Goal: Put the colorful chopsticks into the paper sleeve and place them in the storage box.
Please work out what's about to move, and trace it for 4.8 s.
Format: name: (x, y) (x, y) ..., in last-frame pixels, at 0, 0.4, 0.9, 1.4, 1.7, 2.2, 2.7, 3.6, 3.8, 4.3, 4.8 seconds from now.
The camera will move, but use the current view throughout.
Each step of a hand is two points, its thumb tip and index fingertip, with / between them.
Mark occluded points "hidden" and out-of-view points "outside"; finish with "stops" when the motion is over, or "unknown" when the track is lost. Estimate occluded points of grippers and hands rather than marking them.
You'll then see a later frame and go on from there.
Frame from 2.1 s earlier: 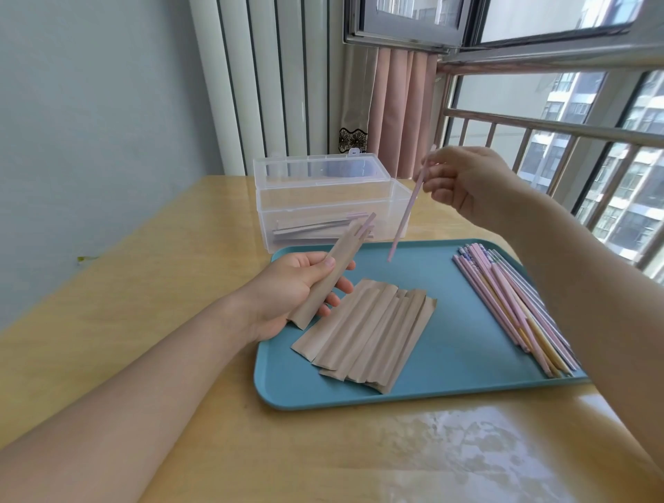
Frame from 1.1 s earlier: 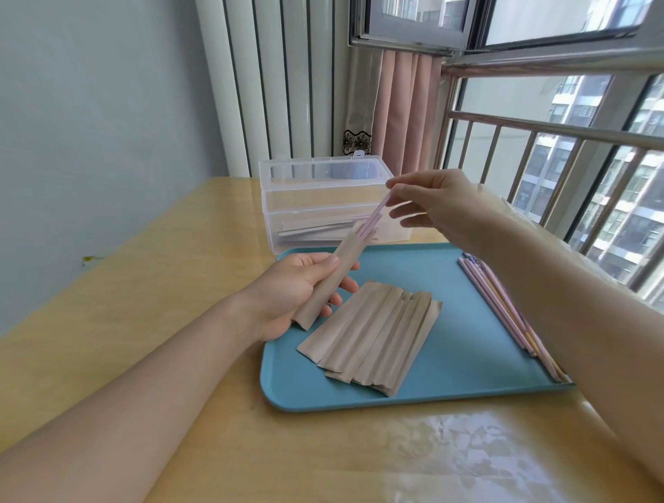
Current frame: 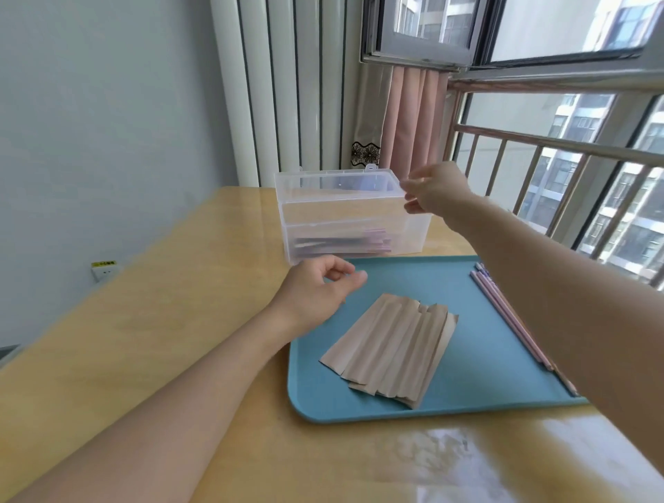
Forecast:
brown paper sleeve: hidden hidden (366, 310) (358, 292) stops
pink chopstick: hidden hidden hidden hidden hidden (427, 227) (437, 213) (402, 251) (401, 252) (395, 245) (402, 248)
pink chopstick: hidden hidden hidden hidden hidden hidden hidden hidden hidden (458, 302) (441, 217)
bunch of colorful chopsticks: (516, 318) (516, 318) (496, 325) stops
left hand: (364, 271)/(354, 276) (390, 321)/(362, 305) (381, 318)/(352, 311) (373, 287)/(376, 295) (365, 274)/(383, 296) (366, 271)/(391, 290) (369, 273)/(393, 281) (370, 275)/(393, 296) stops
right hand: (402, 182)/(406, 188) (474, 270)/(526, 273) (449, 275)/(474, 274) (442, 284)/(480, 279) (450, 281)/(468, 284) (445, 204)/(442, 210) (455, 195)/(450, 201) (419, 228)/(405, 235) (409, 231)/(392, 241) (446, 281)/(470, 283) (446, 199)/(445, 203)

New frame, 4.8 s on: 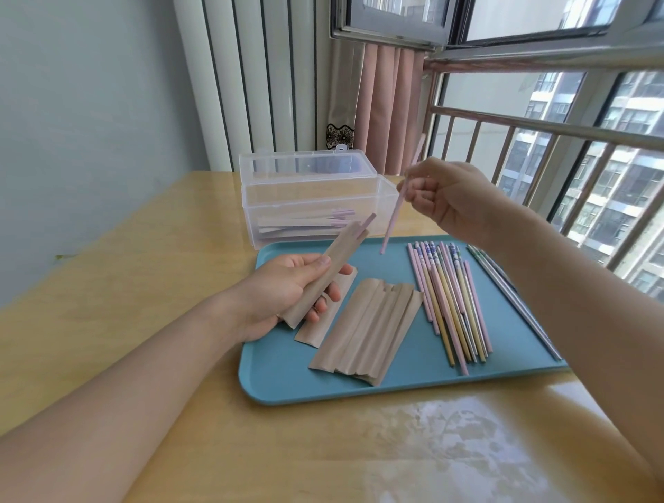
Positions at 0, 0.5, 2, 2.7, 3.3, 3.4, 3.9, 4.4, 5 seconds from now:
brown paper sleeve: (324, 275) (326, 276) (342, 182) (300, 217) stops
brown paper sleeve: (326, 308) (326, 308) (326, 308) (323, 297) (330, 297) (331, 295) (329, 291) (310, 259) (311, 257)
pink chopstick: hidden hidden hidden (443, 314) (443, 313) (434, 308) (387, 245) (385, 205) (390, 198)
left hand: (331, 257)/(353, 272) (332, 257)/(354, 272) (255, 203)/(298, 228) (336, 287)/(321, 282) (342, 293)/(322, 289) (337, 291)/(319, 281) (335, 295)/(316, 303) (313, 260)/(331, 253) (312, 239)/(316, 247)
right hand: (407, 175)/(406, 179) (411, 176)/(410, 175) (399, 167)/(389, 172) (415, 277)/(442, 270) (416, 273)/(420, 268) (417, 260)/(415, 258) (407, 202)/(402, 205) (425, 169)/(421, 169) (433, 164)/(427, 163)

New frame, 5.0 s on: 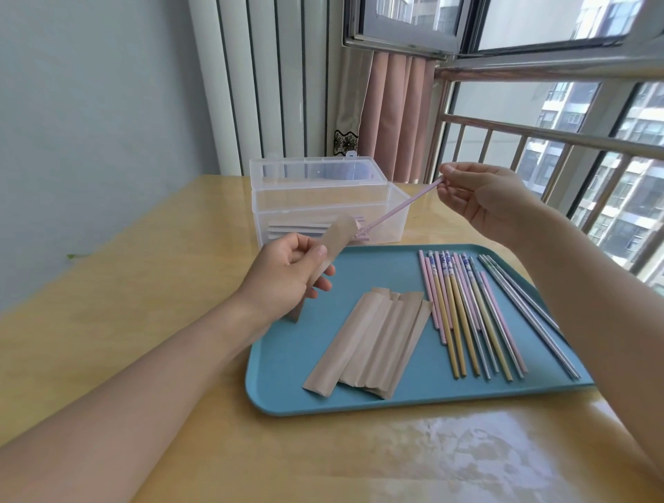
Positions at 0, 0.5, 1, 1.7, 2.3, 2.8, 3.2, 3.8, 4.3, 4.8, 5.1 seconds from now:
brown paper sleeve: (320, 264) (321, 279) (321, 283) (321, 289) (320, 287) (323, 295) (325, 308) (322, 302) (319, 297) stops
pink chopstick: (400, 206) (404, 204) (400, 208) (403, 211) (399, 216) (386, 236) (379, 264) (370, 257) (358, 247) (364, 246) (365, 246)
pink chopstick: hidden hidden hidden hidden hidden hidden hidden hidden (444, 288) (400, 194) (397, 197)
left hand: (321, 246)/(325, 254) (331, 256)/(352, 264) (333, 257)/(357, 262) (337, 262)/(357, 268) (336, 263)/(358, 259) (335, 270)/(358, 283) (343, 285)/(363, 301) (338, 275)/(361, 291) (333, 269)/(352, 278) stops
right hand: (445, 173)/(439, 172) (447, 170)/(443, 170) (442, 179)/(435, 175) (453, 175)/(445, 170) (447, 180)/(441, 174) (416, 216)/(403, 208) (404, 248)/(385, 238) (385, 235)/(395, 249) (426, 263)/(439, 271) (416, 176)/(413, 180) (407, 184)/(404, 188)

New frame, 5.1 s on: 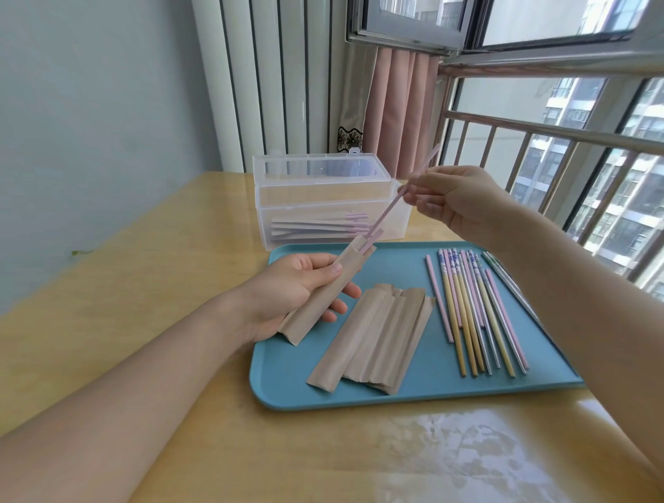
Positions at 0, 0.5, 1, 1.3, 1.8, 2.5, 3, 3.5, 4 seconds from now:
brown paper sleeve: (327, 290) (326, 291) (323, 288) (322, 284) (320, 271) (310, 218) stops
brown paper sleeve: (347, 338) (347, 338) (347, 338) (347, 338) (347, 338) (350, 331) (346, 275) (327, 256) (325, 254)
brown paper sleeve: hidden hidden hidden hidden hidden hidden (365, 295) (396, 315) (396, 315)
pink chopstick: (402, 193) (395, 197) (371, 222) (356, 234) hidden hidden hidden hidden hidden
pink chopstick: (440, 299) (440, 299) (440, 299) (440, 299) (440, 299) (440, 299) (442, 284) (405, 197) (371, 220)
left hand: (342, 266)/(359, 270) (340, 264)/(359, 268) (334, 260)/(355, 269) (331, 257)/(353, 266) (301, 217)/(341, 243) (388, 351)/(353, 303) (356, 289)/(345, 303) (328, 249)/(345, 253) (344, 258)/(345, 263)
right hand: (412, 180)/(409, 184) (405, 184)/(403, 187) (379, 216)/(377, 197) (367, 215)/(358, 220) (368, 213)/(362, 224) (412, 242)/(439, 243) (429, 256)/(439, 261) (425, 174)/(414, 176) (385, 190)/(377, 192)

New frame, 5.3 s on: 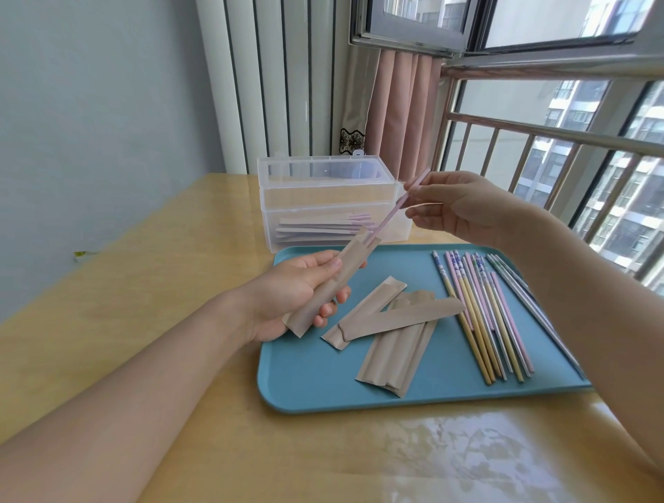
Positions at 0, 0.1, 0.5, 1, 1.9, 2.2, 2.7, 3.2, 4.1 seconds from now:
brown paper sleeve: (331, 283) (331, 282) (330, 280) (331, 282) (333, 287) (340, 294) (335, 301) (337, 304) (332, 288)
pink chopstick: (398, 205) (392, 211) (384, 220) (378, 235) (374, 251) (381, 243) (376, 256) (381, 258) hidden
pink chopstick: hidden hidden hidden hidden hidden hidden (462, 296) (463, 293) (408, 198)
left hand: (342, 259)/(367, 266) (342, 259)/(366, 271) (340, 256)/(362, 274) (342, 258)/(364, 277) (343, 266)/(365, 282) (353, 271)/(372, 290) (349, 277)/(364, 298) (349, 279)/(366, 301) (346, 267)/(365, 274)
right hand: (411, 193)/(403, 191) (404, 202)/(394, 201) (403, 189)/(395, 203) (396, 218)/(388, 224) (383, 236)/(377, 244) (438, 266)/(459, 265) (453, 266)/(463, 257) (452, 269)/(465, 263) (435, 176)/(426, 183)

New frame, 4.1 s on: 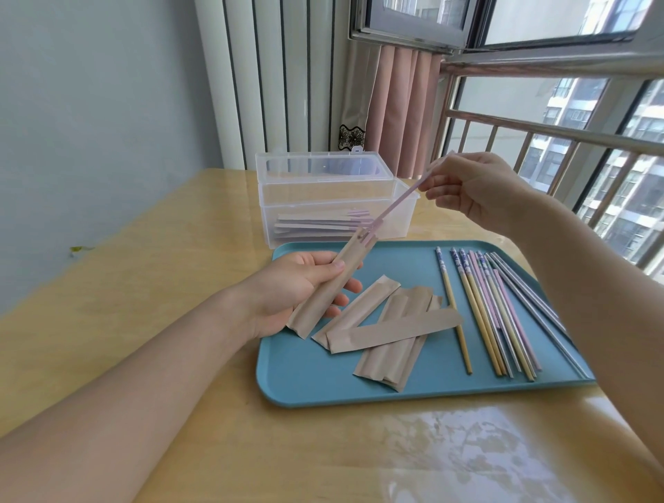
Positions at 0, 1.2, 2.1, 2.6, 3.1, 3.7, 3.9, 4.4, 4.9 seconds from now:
brown paper sleeve: (331, 283) (324, 280) (324, 217) stops
brown paper sleeve: (394, 331) (394, 331) (394, 331) (367, 301) (371, 284) (360, 274) (361, 271) (346, 277) (337, 267)
pink chopstick: (407, 194) (359, 232) hidden hidden hidden hidden hidden hidden hidden
pink chopstick: hidden hidden hidden hidden (480, 301) (474, 262) (454, 226) (433, 237) (423, 272)
left hand: (344, 262)/(363, 269) (333, 254)/(355, 265) (381, 287)/(358, 278) (379, 307)/(358, 289) (367, 291)/(353, 293) (361, 260)/(388, 284) (361, 259)/(389, 283) (367, 276)/(380, 282) (368, 271)/(365, 281)
right hand: (434, 172)/(425, 179) (365, 217)/(353, 227) (420, 199)/(436, 210) (474, 288)/(498, 292) (470, 291)/(478, 287) (475, 263)/(479, 276) (452, 230)/(444, 235) (454, 244)/(447, 247) (447, 273)/(439, 274)

